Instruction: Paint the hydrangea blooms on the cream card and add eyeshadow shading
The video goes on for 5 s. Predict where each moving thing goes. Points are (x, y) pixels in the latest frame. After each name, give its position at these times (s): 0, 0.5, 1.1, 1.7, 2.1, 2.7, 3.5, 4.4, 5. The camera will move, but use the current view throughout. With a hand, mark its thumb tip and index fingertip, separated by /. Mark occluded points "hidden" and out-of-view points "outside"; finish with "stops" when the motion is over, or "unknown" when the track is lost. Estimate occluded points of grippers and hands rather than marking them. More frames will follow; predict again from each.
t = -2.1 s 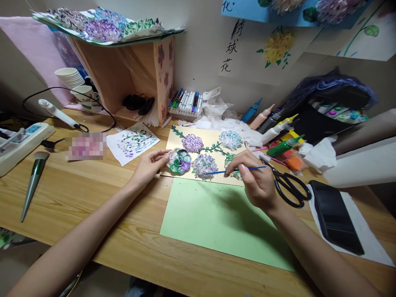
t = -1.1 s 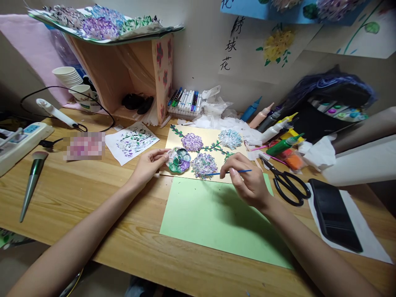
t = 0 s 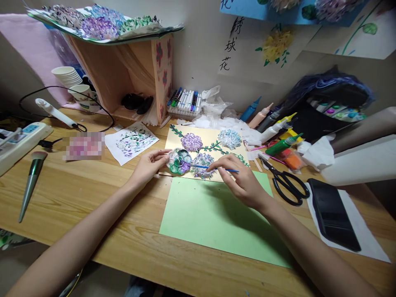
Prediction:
thin blue paintbrush: (212, 168) (230, 163) (228, 168) (210, 170) (224, 163) (230, 163) (232, 158) (220, 173) (215, 168)
right hand: (223, 169)/(211, 171) (240, 155)/(231, 168) (237, 162)/(228, 172) (221, 171)/(210, 173) (235, 159)/(224, 167) (235, 163)/(222, 168) (240, 155)/(228, 163) (230, 173)/(216, 177) (224, 171)/(211, 172)

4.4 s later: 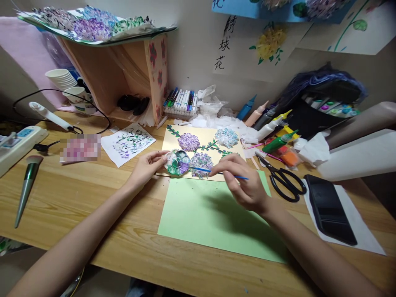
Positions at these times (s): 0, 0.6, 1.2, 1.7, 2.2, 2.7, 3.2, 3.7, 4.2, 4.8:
small flower-shaped paint palette: (178, 163) (177, 163) (179, 162) (178, 163) (177, 160) (177, 160) (175, 156) (195, 138) (192, 138) (182, 141)
thin blue paintbrush: (215, 172) (210, 168) (210, 166) (213, 166) (251, 160) (246, 171) (243, 170) (236, 158) (253, 157) (244, 166)
left hand: (170, 157)/(170, 152) (170, 158)/(171, 152) (173, 159)/(173, 153) (171, 157)/(172, 152) (170, 155)/(169, 151) (169, 155)/(168, 151) (168, 150)/(165, 148) (189, 137)/(185, 134) (183, 137)/(179, 134) (174, 139)/(170, 135)
right hand: (225, 171)/(211, 177) (219, 170)/(207, 172) (218, 164)/(207, 172) (224, 164)/(211, 171) (264, 164)/(250, 164) (255, 177)/(243, 173) (254, 178)/(242, 170) (244, 165)/(232, 157) (265, 162)/(250, 160) (252, 171)/(241, 167)

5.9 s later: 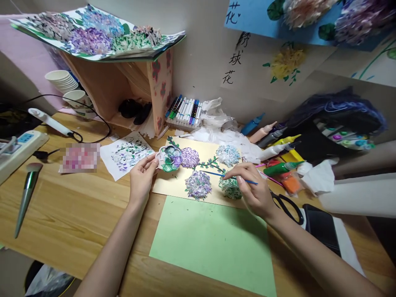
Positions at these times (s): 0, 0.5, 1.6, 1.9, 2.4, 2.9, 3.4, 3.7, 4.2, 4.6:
small flower-shaped paint palette: (170, 158) (167, 158) (167, 162) (167, 161) (164, 160) (108, 181) (101, 180) stops
thin blue paintbrush: (229, 177) (225, 174) (207, 179) (204, 175) (215, 172) (154, 188) (135, 170) (139, 167) (138, 160) (133, 157)
left hand: (160, 158)/(158, 152) (158, 158)/(157, 152) (159, 159)/(159, 155) (159, 159)/(159, 154) (153, 160)/(153, 154) (97, 176)/(104, 172) (90, 170)/(100, 169) (85, 176)/(92, 168) (80, 178)/(91, 169) (68, 173)/(81, 166)
right hand: (237, 178)/(225, 181) (235, 172)/(225, 178) (216, 175)/(208, 183) (212, 171)/(207, 180) (221, 171)/(210, 176) (157, 199)/(149, 193) (147, 175)/(140, 172) (152, 171)/(146, 170) (147, 161)/(141, 164) (144, 154)/(137, 158)

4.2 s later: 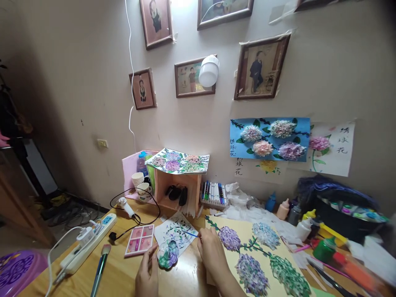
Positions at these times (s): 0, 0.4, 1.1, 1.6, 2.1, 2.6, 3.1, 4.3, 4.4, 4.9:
thin blue paintbrush: (196, 236) (193, 233) (194, 232) (196, 231) (195, 232) (195, 227) (196, 225) (195, 227) (197, 229) (198, 229)
white sheet with hydrangeas: (179, 162) (179, 162) (180, 163) (179, 164) (177, 162) (176, 156) (176, 152) (180, 163) stops
left hand: (155, 254)/(157, 247) (152, 246)/(154, 242) (160, 166)/(160, 171) (161, 172)/(161, 176) (159, 175)/(156, 175) (159, 171)/(156, 174) (158, 168)/(156, 167) (159, 216)/(160, 225) (159, 226)/(160, 233) (162, 234)/(164, 239)
right hand: (204, 237)/(198, 241) (201, 229)/(196, 234) (203, 226)/(199, 231) (204, 225)/(200, 230) (203, 225)/(199, 229) (203, 222)/(199, 227) (204, 220)/(200, 224) (202, 223)/(200, 226) (203, 224)/(201, 228) (205, 226)/(201, 230)

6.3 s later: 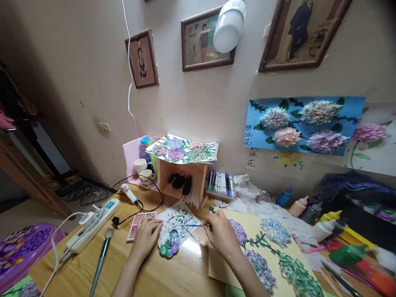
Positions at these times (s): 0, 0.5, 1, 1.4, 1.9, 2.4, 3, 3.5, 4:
thin blue paintbrush: (199, 226) (196, 224) (195, 231) (189, 233) (190, 246) (191, 233) stops
cream card with hydrangeas: (260, 252) (260, 252) (260, 252) (260, 252) (260, 252) (268, 251) (268, 251) (266, 238) (298, 262)
left hand: (163, 224)/(166, 225) (162, 225)/(166, 226) (163, 224)/(166, 225) (163, 226)/(165, 225) (191, 232)/(193, 228) (223, 235)/(217, 232) (216, 246)/(209, 242) (217, 240)/(212, 241) (241, 255)/(235, 256)
right hand: (207, 224)/(203, 228) (207, 229)/(202, 232) (207, 235)/(203, 237) (194, 244)/(195, 242) outside outside outside outside outside

